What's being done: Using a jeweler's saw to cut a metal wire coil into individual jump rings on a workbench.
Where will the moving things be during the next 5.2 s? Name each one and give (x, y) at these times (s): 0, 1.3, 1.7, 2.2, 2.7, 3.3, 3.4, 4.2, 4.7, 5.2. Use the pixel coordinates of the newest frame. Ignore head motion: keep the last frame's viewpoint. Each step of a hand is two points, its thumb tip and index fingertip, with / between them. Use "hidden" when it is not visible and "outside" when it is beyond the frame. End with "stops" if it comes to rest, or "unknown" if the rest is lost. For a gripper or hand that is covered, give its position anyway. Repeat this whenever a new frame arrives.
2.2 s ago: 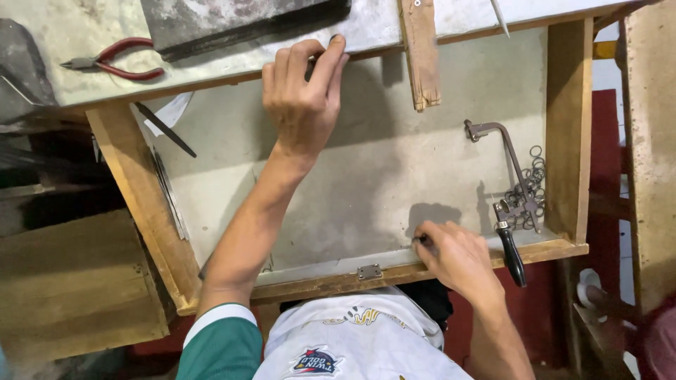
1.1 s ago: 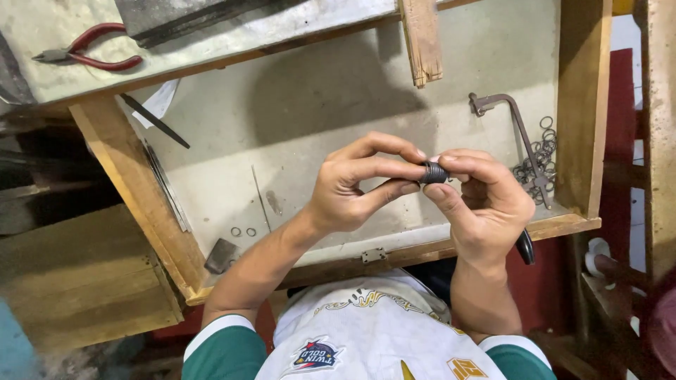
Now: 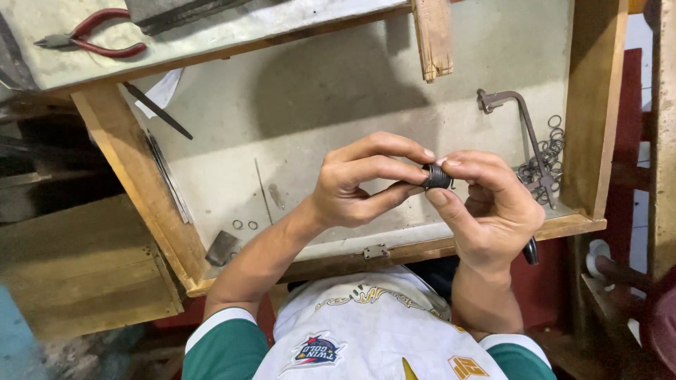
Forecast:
dark metal wire coil: (438, 177) (436, 180) (435, 180) (429, 175) (417, 152) (420, 167) (421, 176) (421, 191) (423, 153) (422, 153)
long slim silver file: hidden hidden hidden hidden outside (578, 255) (564, 264) (539, 275) (513, 284) (498, 283)
left hand: (426, 186)/(428, 181) (423, 187)/(425, 184) (422, 191)/(423, 185) (408, 180)/(414, 175) (401, 161)/(400, 155) (402, 180)/(400, 171) (401, 187)/(402, 177) (397, 201)/(404, 194) (403, 163)/(405, 155) (406, 166)/(407, 158)
right hand: (432, 188)/(453, 167) (431, 191)/(450, 171) (429, 190)/(449, 169) (560, 14)/(560, 4) outside/(519, 33) (522, 217)/(535, 210) (512, 225)/(523, 218) (472, 215)/(491, 219) (442, 197)/(460, 203) (433, 176)/(446, 190)

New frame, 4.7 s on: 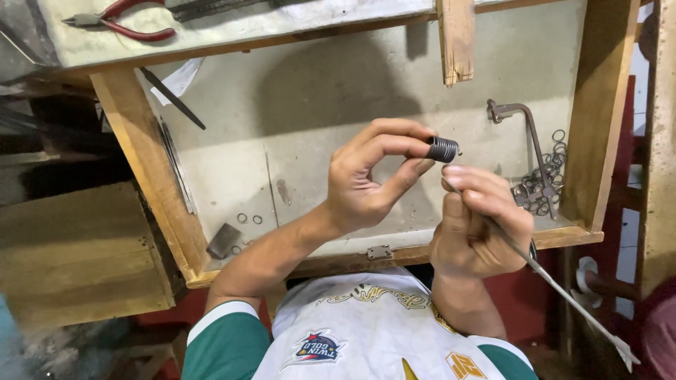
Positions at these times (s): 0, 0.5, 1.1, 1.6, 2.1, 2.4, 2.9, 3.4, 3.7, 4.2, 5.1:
long slim silver file: (537, 268) (522, 271) (521, 271) (522, 270) (522, 269) (518, 269) (521, 268) (525, 271) (526, 271) (522, 270) (532, 270)
right hand: (459, 193)/(476, 200) (450, 174)/(463, 186) (450, 171)/(463, 187) (449, 170)/(462, 185) (449, 168)/(459, 184) (448, 169)/(456, 184) (448, 168)/(458, 182) (450, 170)/(462, 185) (450, 170)/(461, 185) (447, 170)/(459, 183) (444, 167)/(453, 176)

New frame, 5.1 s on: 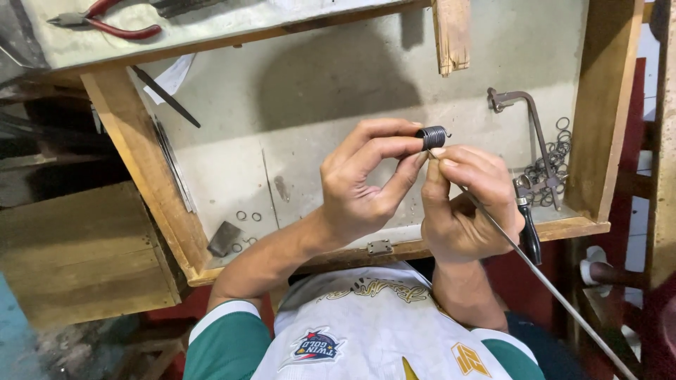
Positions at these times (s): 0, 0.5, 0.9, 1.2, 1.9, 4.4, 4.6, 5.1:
dark metal wire coil: (433, 137) (444, 156) (432, 186) (425, 199) (427, 188) (451, 149) (451, 133) (439, 91)
long slim silver file: (531, 266) (510, 216) (465, 239) (453, 246) (454, 242) (472, 213) (471, 197) (477, 183)
left hand: (420, 151)/(420, 144) (427, 164)/(430, 156) (424, 181)/(431, 179) (415, 195)/(421, 193) (419, 188)/(425, 186) (389, 26)/(377, 22) (438, 124)/(450, 106) (432, 88)/(442, 82)
right hand: (440, 160)/(448, 169) (497, 162)/(497, 147) (414, 191)/(456, 183) (403, 194)/(443, 200) (408, 191)/(447, 190) (440, 159)/(472, 152) (441, 143)/(469, 141) (470, 119)/(470, 113)

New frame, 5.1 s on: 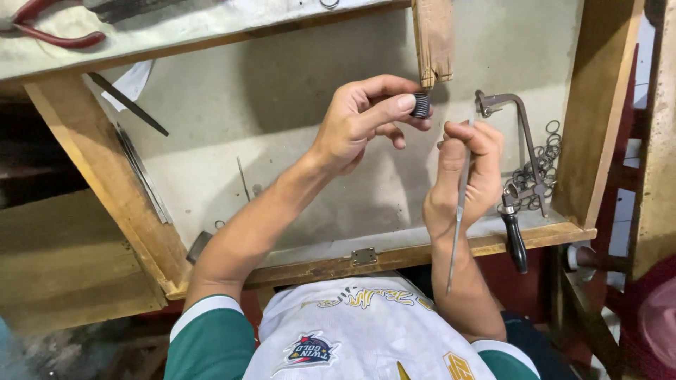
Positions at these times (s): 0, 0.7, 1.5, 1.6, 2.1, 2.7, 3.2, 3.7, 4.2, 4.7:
long slim silver file: (461, 206) (515, 175) (539, 152) (540, 149) (546, 159) (548, 164) stops
left hand: (412, 103)/(424, 94) (417, 89)/(426, 83) (418, 88)/(421, 80) (418, 89)/(420, 81) (417, 89)/(422, 79) (417, 88)/(423, 78) (418, 85)/(424, 70) stops
right hand: (453, 137)/(453, 129) (459, 122)/(465, 115) (445, 99)/(454, 97) (444, 98)/(455, 98) (442, 99)/(453, 100) (440, 96)/(450, 99) (438, 95)/(446, 100) stops

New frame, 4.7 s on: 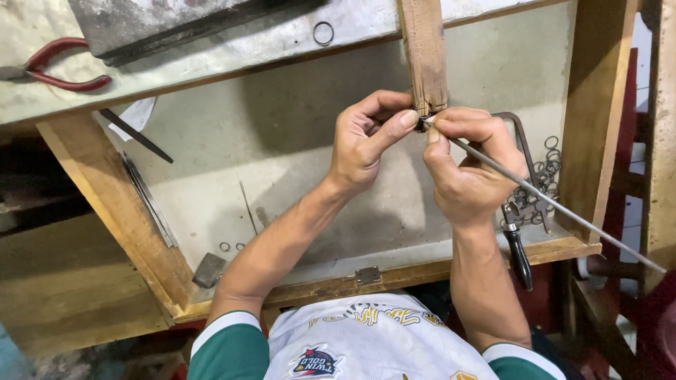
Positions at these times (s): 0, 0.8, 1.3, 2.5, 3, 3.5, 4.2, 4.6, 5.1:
dark metal wire coil: (423, 123) (422, 123) (423, 124) (417, 130) (424, 155) (421, 156) (421, 125) stops
long slim silver file: (545, 197) (542, 199) (539, 198) hidden (562, 12) stops
left hand: (412, 113)/(418, 99) (412, 113)/(417, 98) (414, 113)/(417, 99) (406, 129)/(414, 115) (412, 163)/(425, 134) (405, 155)/(409, 149) (410, 122)/(416, 113) stops
right hand: (432, 123)/(439, 128) (434, 122)/(440, 126) (433, 123)/(441, 127) outside (474, 158)/(487, 152) (428, 159)/(436, 156) (433, 123)/(440, 127) (430, 121)/(438, 126) (432, 117)/(436, 124)

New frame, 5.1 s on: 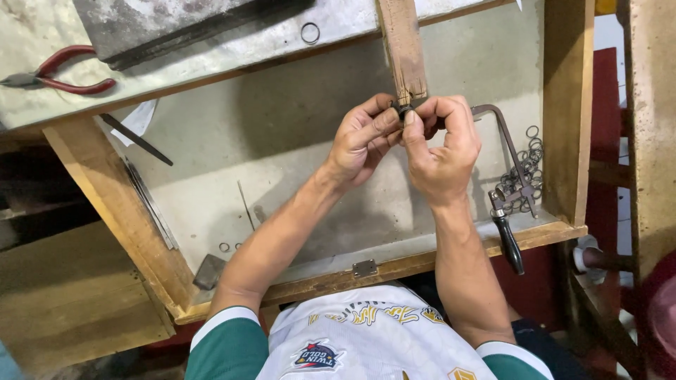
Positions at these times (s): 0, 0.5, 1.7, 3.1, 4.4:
jeweler's saw with black handle: (518, 166) (518, 166) (518, 166) (592, 164) (465, 81)
right hand: (414, 106)/(418, 112) (416, 104)/(419, 109) (417, 102)/(418, 107) (500, 230)/(500, 205) (433, 147)/(427, 146)

